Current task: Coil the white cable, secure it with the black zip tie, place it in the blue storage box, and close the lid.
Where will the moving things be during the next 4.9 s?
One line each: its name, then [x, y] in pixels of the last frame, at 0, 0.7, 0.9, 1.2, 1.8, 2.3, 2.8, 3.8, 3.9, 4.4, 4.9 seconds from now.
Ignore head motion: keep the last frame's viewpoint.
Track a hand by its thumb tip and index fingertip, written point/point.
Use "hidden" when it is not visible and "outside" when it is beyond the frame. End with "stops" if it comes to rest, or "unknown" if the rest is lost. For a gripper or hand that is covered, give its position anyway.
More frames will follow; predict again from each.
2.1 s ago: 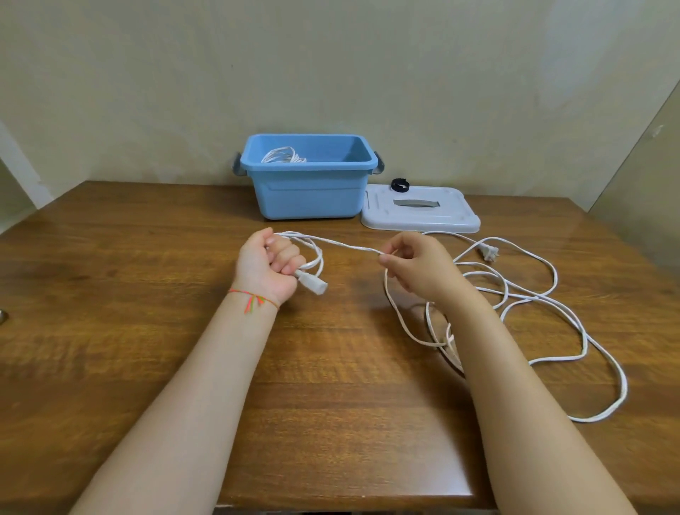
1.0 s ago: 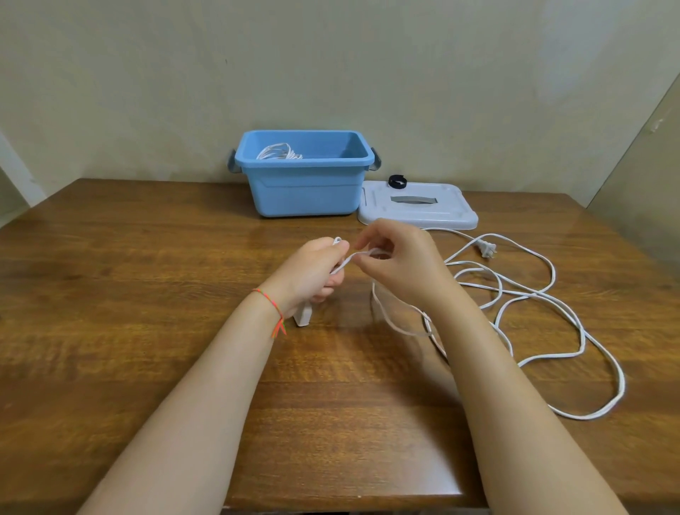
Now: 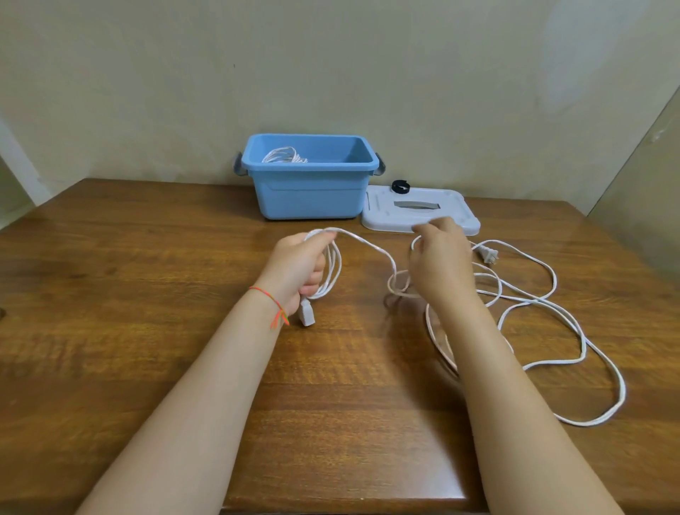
white extension cable: [335, 263] [329, 248] [323, 254] [342, 265] [357, 275] [364, 282] [356, 265] [351, 280] [354, 280] [362, 281] [349, 272]
left hand: [332, 234]/[327, 247] [295, 218]/[291, 235] [321, 218]/[327, 239] [337, 226]/[345, 246] [345, 236]/[341, 253] [352, 241]/[352, 258] [348, 246]/[349, 267] [340, 232]/[324, 260] [344, 226]/[330, 261] [342, 236]/[339, 258] [321, 235]/[305, 252]
right hand: [408, 244]/[406, 230] [387, 267]/[388, 273] [342, 286]/[343, 290] [360, 264]/[349, 254] [360, 253]/[365, 263] [372, 261]/[372, 267] [376, 247]/[376, 249] [348, 250]/[354, 231] [346, 264]/[344, 239] [364, 263]/[364, 270] [368, 268]/[376, 275]

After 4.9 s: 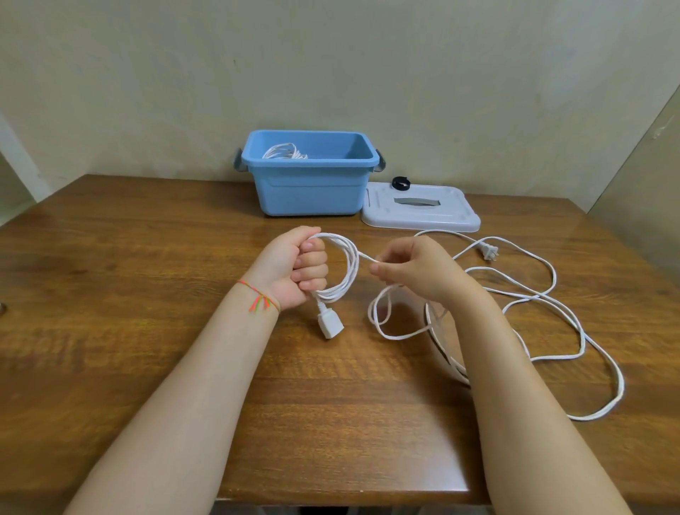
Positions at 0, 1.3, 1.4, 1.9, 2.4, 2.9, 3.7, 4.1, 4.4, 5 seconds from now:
white extension cable: [348, 268] [321, 252] [325, 248] [335, 258] [326, 253] [295, 236] [379, 278] [339, 250] [288, 232] [347, 266]
left hand: [321, 231]/[304, 248] [284, 235]/[279, 245] [282, 235]/[278, 245] [294, 235]/[293, 246] [288, 234]/[283, 244] [256, 216]/[265, 222] [359, 230]/[348, 258] [297, 215]/[284, 234] [240, 214]/[245, 229] [348, 236]/[346, 257]
right hand: [367, 265]/[375, 272] [441, 225]/[439, 261] [463, 220]/[455, 249] [440, 251]/[437, 266] [366, 253]/[371, 279] [381, 263]/[386, 267] [377, 221]/[381, 234] [385, 268]/[399, 286] [392, 260]/[397, 266] [359, 251]/[354, 269]

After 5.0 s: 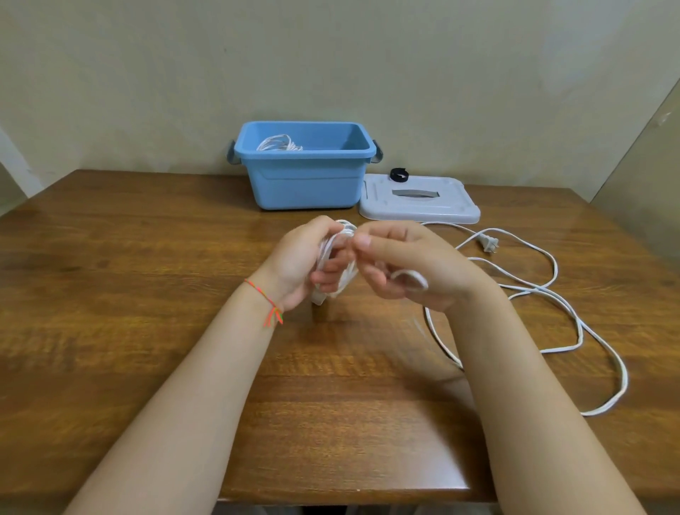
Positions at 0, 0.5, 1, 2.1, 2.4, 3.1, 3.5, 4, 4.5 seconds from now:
white extension cable: [342, 260] [364, 268] [355, 268] [295, 224] [336, 218] [349, 262] [293, 235] [315, 209] [345, 273]
left hand: [344, 229]/[341, 251] [348, 218]/[337, 251] [345, 224]/[334, 255] [287, 194]/[298, 208] [340, 223]/[342, 239] [338, 216]/[319, 242] [254, 206]/[256, 224] [330, 208]/[329, 220] [353, 227]/[341, 253]
right hand: [354, 244]/[349, 263] [390, 213]/[392, 223] [437, 237]/[425, 234] [355, 274]/[364, 290] [340, 274]/[340, 286] [393, 234]/[396, 237] [398, 244]/[392, 247] [333, 285]/[331, 290] [338, 247]/[361, 242]

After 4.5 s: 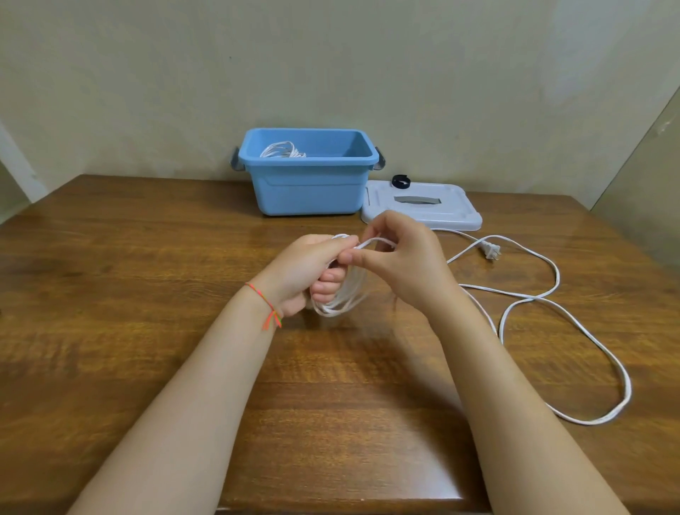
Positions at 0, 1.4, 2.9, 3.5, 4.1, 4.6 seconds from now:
white extension cable: [348, 280] [370, 262] [358, 290] [309, 240] [334, 230] [345, 286]
left hand: [357, 234]/[345, 260] [353, 224]/[353, 243] [365, 236]/[346, 268] [265, 212]/[273, 228] [349, 226]/[353, 255] [369, 256]/[339, 281]
right hand: [342, 254]/[365, 249] [367, 237]/[359, 252] [359, 245]/[366, 247] [359, 281]/[361, 296] [343, 277]/[336, 282] [373, 251]/[374, 258]

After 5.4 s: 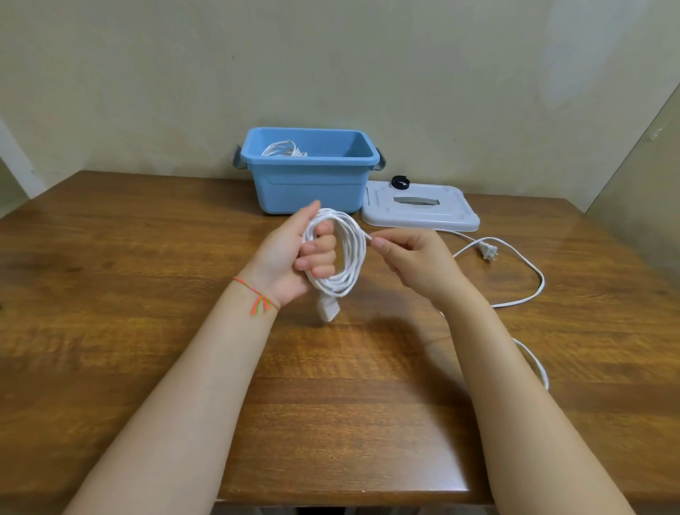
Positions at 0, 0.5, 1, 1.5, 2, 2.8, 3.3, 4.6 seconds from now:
white extension cable: [340, 253] [302, 227] [359, 286] [332, 249] [342, 243] [313, 229] [349, 267] [356, 252]
left hand: [317, 203]/[317, 232] [286, 191]/[306, 216] [367, 233]/[349, 273] [294, 207]/[304, 229] [353, 216]/[352, 253] [301, 191]/[322, 212] [383, 228]/[355, 262] [363, 188]/[350, 238]
right hand: [373, 241]/[361, 245] [329, 288]/[340, 299] [390, 233]/[386, 235] [358, 263]/[371, 285] [355, 244]/[358, 256] [332, 282]/[337, 295] [373, 235]/[372, 246] [369, 195]/[397, 207]

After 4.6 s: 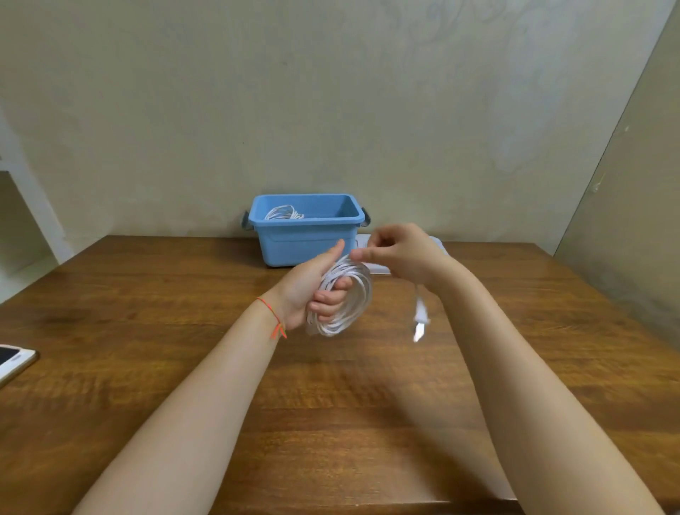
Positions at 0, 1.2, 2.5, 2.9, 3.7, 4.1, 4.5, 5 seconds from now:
white extension cable: [344, 295] [335, 296] [361, 304] [361, 304] [361, 304] [368, 308] [362, 303] [361, 300]
black cable tie: [383, 235] [383, 235] [383, 237] [367, 261] [412, 273] [403, 291] [378, 287] [388, 280]
left hand: [346, 245]/[337, 284] [325, 288]/[326, 282] [368, 251]/[376, 234] [355, 259]/[358, 254] [383, 274]/[390, 263] [381, 296]/[389, 292] [351, 277]/[364, 274] [347, 287]/[339, 285]
right hand: [351, 250]/[374, 258] [343, 278]/[346, 297] [385, 244]/[386, 236] [370, 265]/[364, 258] [411, 264]/[401, 265] [396, 271]/[396, 275] [365, 266]/[361, 265] [377, 259]/[372, 257]

